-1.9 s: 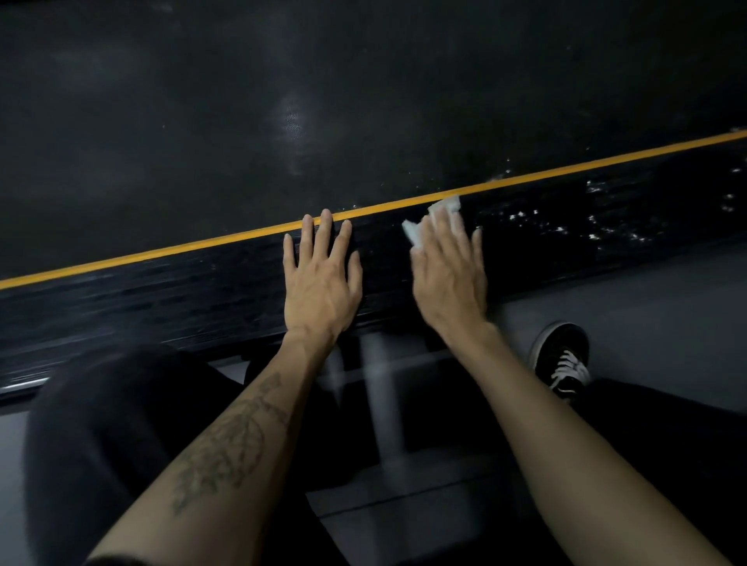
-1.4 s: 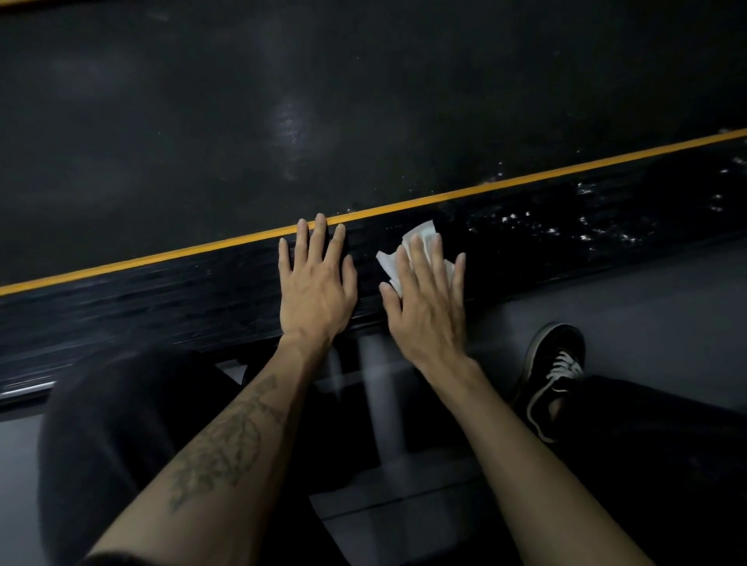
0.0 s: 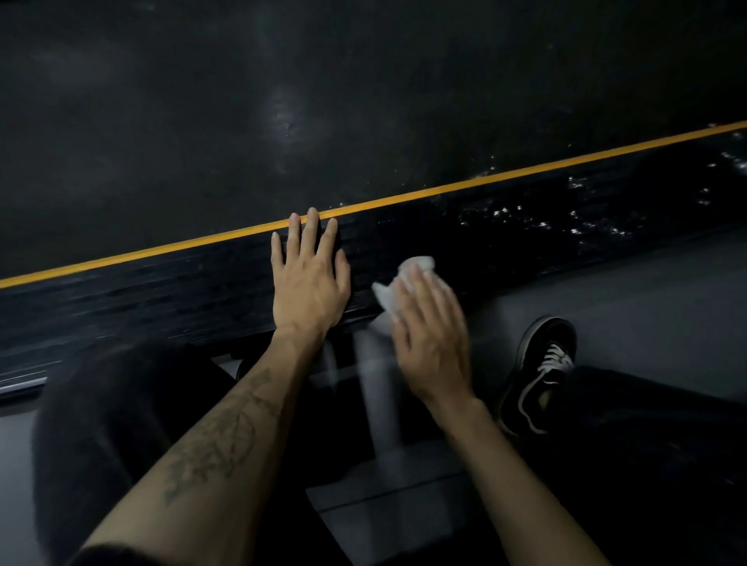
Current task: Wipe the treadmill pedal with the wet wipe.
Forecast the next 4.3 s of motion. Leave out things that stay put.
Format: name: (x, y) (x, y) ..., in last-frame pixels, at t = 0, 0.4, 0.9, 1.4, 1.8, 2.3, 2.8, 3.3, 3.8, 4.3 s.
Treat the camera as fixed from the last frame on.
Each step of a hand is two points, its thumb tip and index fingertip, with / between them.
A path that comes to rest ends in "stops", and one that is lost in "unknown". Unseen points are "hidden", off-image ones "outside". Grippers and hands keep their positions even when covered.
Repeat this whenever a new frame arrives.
white wet wipe: (409, 291) (430, 288) (409, 289) (425, 288) (446, 280) (457, 278) (492, 259) (465, 257) (464, 264) (456, 258)
left hand: (339, 251)/(327, 221) (339, 251)/(327, 221) (348, 255)/(347, 223) (388, 246)/(377, 218) (389, 244)/(381, 206) stops
right hand: (404, 310)/(409, 275) (421, 305)/(433, 271) (387, 321)/(400, 278) (405, 324)/(407, 281) (427, 314)/(435, 270) (452, 300)/(455, 262) (478, 270)/(499, 238) (443, 272)/(469, 238) (452, 282)/(462, 244) (441, 274)/(454, 244)

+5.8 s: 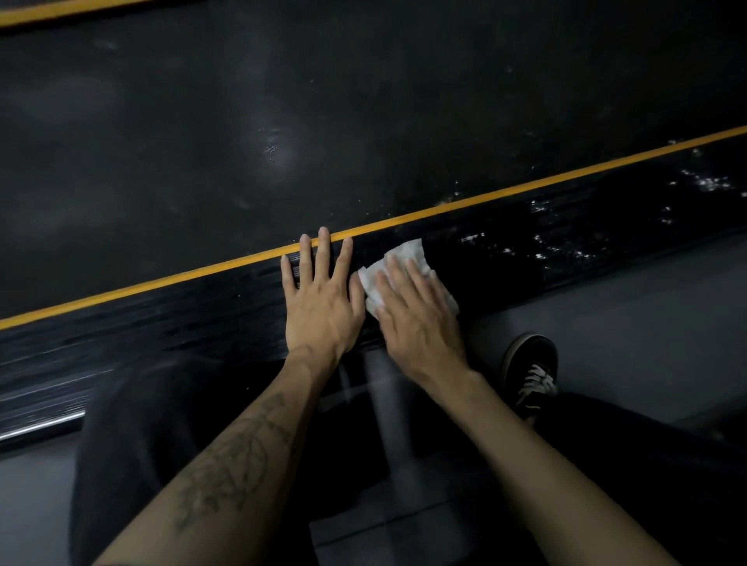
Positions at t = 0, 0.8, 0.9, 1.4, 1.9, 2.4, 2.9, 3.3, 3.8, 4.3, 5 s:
white wet wipe: (400, 274) (407, 256) (446, 242) (444, 243) (405, 250) (400, 247) (400, 243) (393, 240) (440, 223) (427, 228) (442, 235)
right hand: (386, 306)/(385, 272) (400, 286)/(398, 253) (434, 265)/(438, 232) (419, 262)/(433, 231) (388, 278)/(391, 243) (394, 276)/(396, 240) (397, 269)/(395, 236) (390, 267)/(382, 236) (434, 246)/(432, 214) (405, 249)/(414, 218) (420, 252)/(429, 225)

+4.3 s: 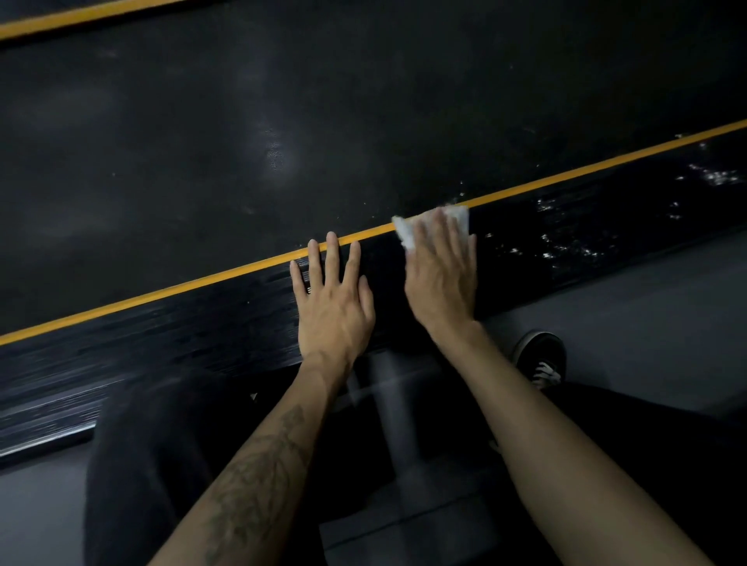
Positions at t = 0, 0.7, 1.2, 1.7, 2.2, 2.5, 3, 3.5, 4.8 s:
white wet wipe: (433, 230) (449, 236) (410, 258) (474, 222) (455, 233) (483, 220) (429, 226) (494, 220) (500, 235)
left hand: (362, 278)/(350, 243) (362, 278)/(351, 243) (361, 278)/(350, 243) (378, 282)/(369, 246) (408, 276)/(390, 238) stops
right hand: (412, 252)/(420, 221) (428, 254)/(435, 226) (393, 286)/(395, 255) (458, 238)/(463, 211) (434, 252)/(439, 222) (461, 237)/(471, 208) (434, 246)/(423, 218) (479, 236)/(483, 208) (482, 252)/(498, 224)

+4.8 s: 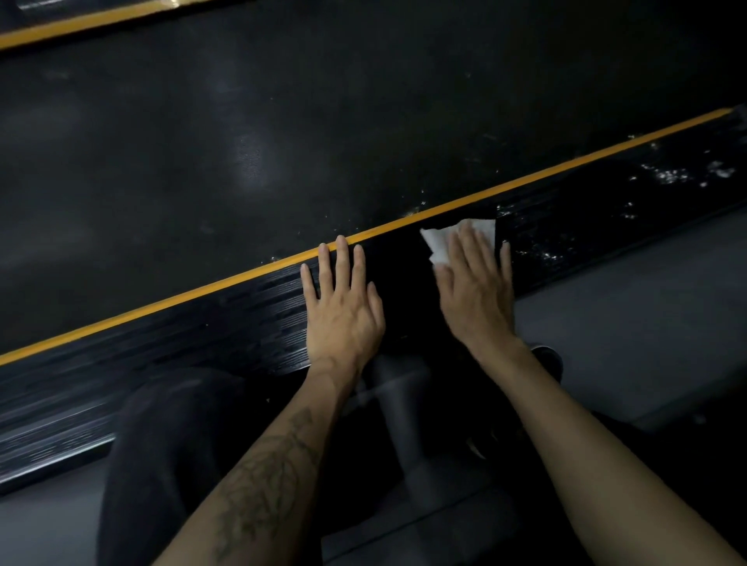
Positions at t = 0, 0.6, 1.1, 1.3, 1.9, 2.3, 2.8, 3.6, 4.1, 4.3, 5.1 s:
white wet wipe: (460, 243) (446, 248) (419, 253) (462, 232) (437, 262) (469, 253) (429, 280) (474, 261) (430, 287) (462, 275) (478, 279)
left hand: (370, 285)/(353, 246) (370, 285)/(353, 246) (370, 285)/(354, 247) (371, 284)/(354, 246) (371, 284)/(354, 246) (372, 283)/(355, 245) (371, 284)/(354, 246) (372, 283)/(355, 244) (372, 283)/(355, 246) (371, 285)/(355, 247) (400, 279)/(383, 247)
right hand: (443, 261)/(458, 232) (437, 269)/(444, 239) (405, 273)/(411, 247) (447, 240)/(458, 222) (431, 283)/(433, 253) (456, 270)/(462, 244) (419, 307)/(424, 270) (461, 285)/(467, 256) (412, 317)/(420, 279) (447, 302)/(455, 266) (458, 306)/(475, 269)

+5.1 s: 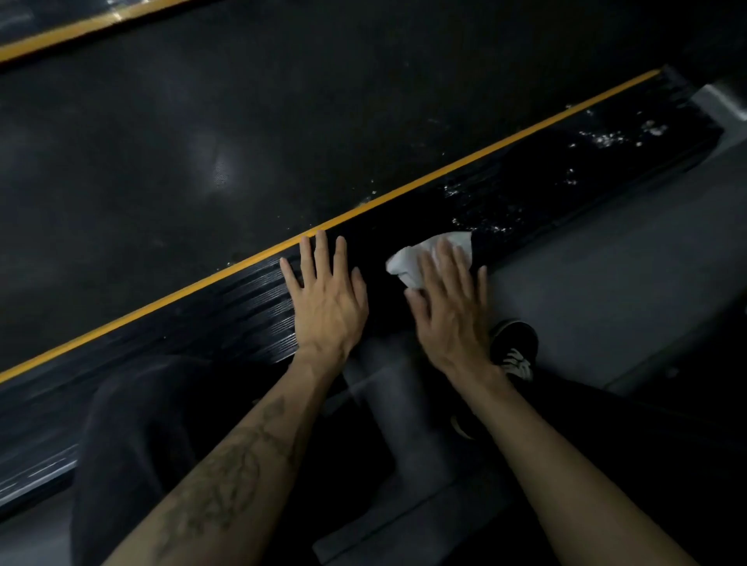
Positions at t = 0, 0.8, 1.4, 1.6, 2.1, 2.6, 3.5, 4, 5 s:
white wet wipe: (431, 259) (420, 283) (438, 267) (445, 266) (440, 260) (445, 253) (437, 256) (423, 268) (422, 257)
left hand: (354, 268)/(336, 239) (371, 262)/(354, 227) (371, 259)/(354, 224) (372, 257)/(355, 224) (372, 256)/(354, 222) (371, 257)/(354, 224) (376, 255)/(354, 223) stops
right hand: (414, 287)/(427, 250) (415, 313)/(416, 271) (428, 289)/(441, 251) (447, 283)/(453, 246) (431, 279)/(444, 243) (448, 276)/(453, 238) (425, 275)/(440, 238) (420, 288)/(421, 250) (408, 279)/(422, 243)

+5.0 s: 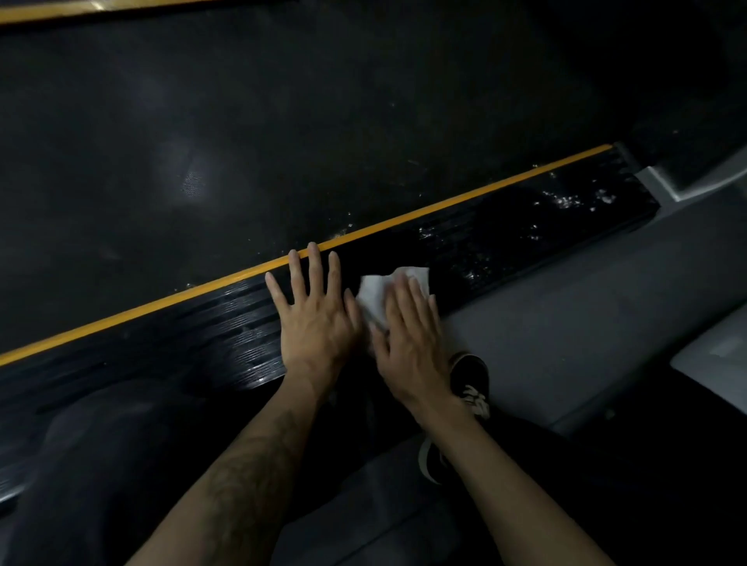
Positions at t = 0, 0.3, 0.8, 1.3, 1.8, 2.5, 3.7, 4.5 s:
white wet wipe: (393, 296) (406, 294) (393, 296) (414, 278) (389, 286) (382, 274) (398, 238) (392, 261)
right hand: (378, 318)/(394, 282) (393, 301)/(411, 269) (389, 306)/(400, 269) (407, 280)/(423, 252) (379, 297)/(390, 266) (374, 287)/(379, 259) (393, 247)/(395, 214) (380, 269)/(390, 240)

